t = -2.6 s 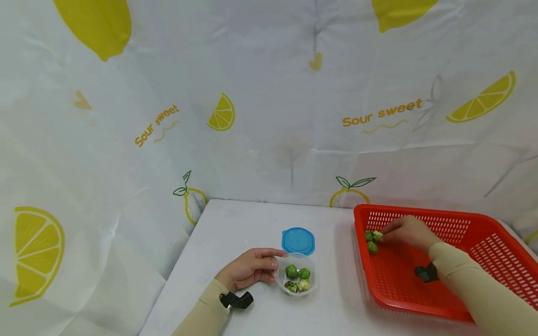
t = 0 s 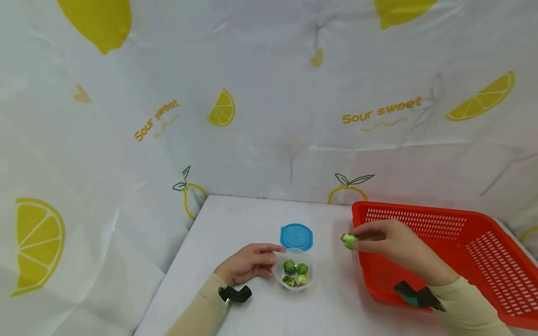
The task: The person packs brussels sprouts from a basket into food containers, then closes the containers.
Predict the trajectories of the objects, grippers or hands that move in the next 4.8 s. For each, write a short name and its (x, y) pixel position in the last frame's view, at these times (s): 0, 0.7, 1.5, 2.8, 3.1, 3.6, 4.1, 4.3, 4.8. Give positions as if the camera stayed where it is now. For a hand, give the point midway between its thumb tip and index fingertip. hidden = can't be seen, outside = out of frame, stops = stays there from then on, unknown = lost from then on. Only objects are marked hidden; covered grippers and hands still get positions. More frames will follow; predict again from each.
brussels sprout: (349, 241) (302, 252) (290, 265) (286, 270) stops
right hand: (358, 243) (309, 255) (296, 268) (298, 262) (328, 248) (378, 234) (380, 241) stops

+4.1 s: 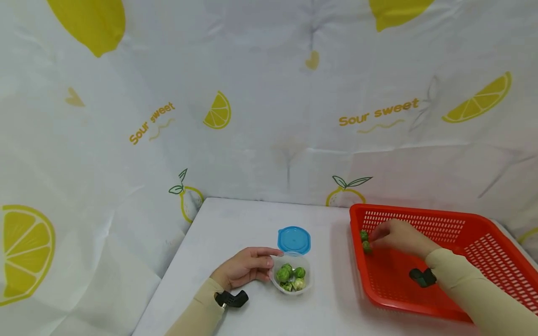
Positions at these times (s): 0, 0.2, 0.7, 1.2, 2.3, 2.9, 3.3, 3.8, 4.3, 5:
brussels sprout: (367, 246) (367, 246) (366, 245) (365, 245) (382, 241) (343, 242) (304, 253) (291, 272) (290, 280) (288, 284)
right hand: (378, 244) (377, 244) (374, 245) (374, 247) (388, 243) (349, 244) (311, 255) (297, 275) (295, 283) (297, 285)

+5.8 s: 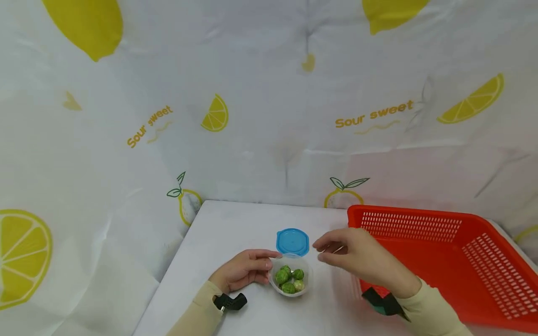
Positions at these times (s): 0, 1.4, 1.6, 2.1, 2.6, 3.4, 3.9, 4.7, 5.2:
brussels sprout: (361, 236) (361, 236) (361, 235) (360, 234) (362, 236) (374, 235) (347, 234) (295, 260) (293, 269)
right hand: (322, 256) (370, 234) (369, 235) (368, 236) (370, 236) (383, 235) (356, 235) (302, 260) (300, 270)

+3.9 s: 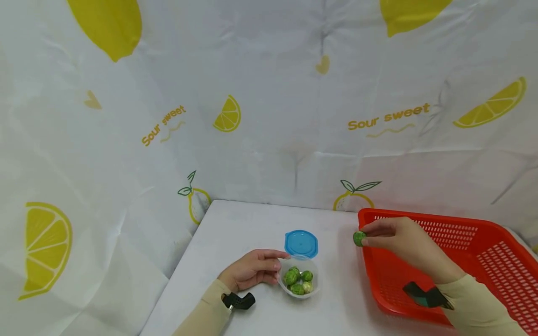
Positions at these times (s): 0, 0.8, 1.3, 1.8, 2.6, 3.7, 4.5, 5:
brussels sprout: (359, 238) (305, 262) (302, 271) (302, 278) stops
blue plastic container lid: (301, 244) (301, 244) (301, 244) (301, 244) (301, 243) (299, 232) (297, 244) (298, 250)
left hand: (291, 263) (291, 262) (291, 262) (291, 262) (292, 241) (289, 229) (283, 242) (283, 241)
right hand: (367, 239) (312, 262) (310, 272) (316, 252) (326, 244) (323, 234) (325, 246) (324, 251)

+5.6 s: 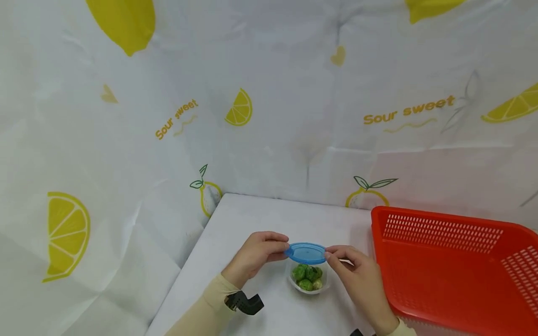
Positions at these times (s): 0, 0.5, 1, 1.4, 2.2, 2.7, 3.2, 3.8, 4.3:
blue plastic container lid: (307, 253) (306, 262) (308, 267) stops
left hand: (295, 244) (297, 252) (299, 258) stops
right hand: (333, 257) (332, 265) (335, 267) (336, 269) (333, 266) stops

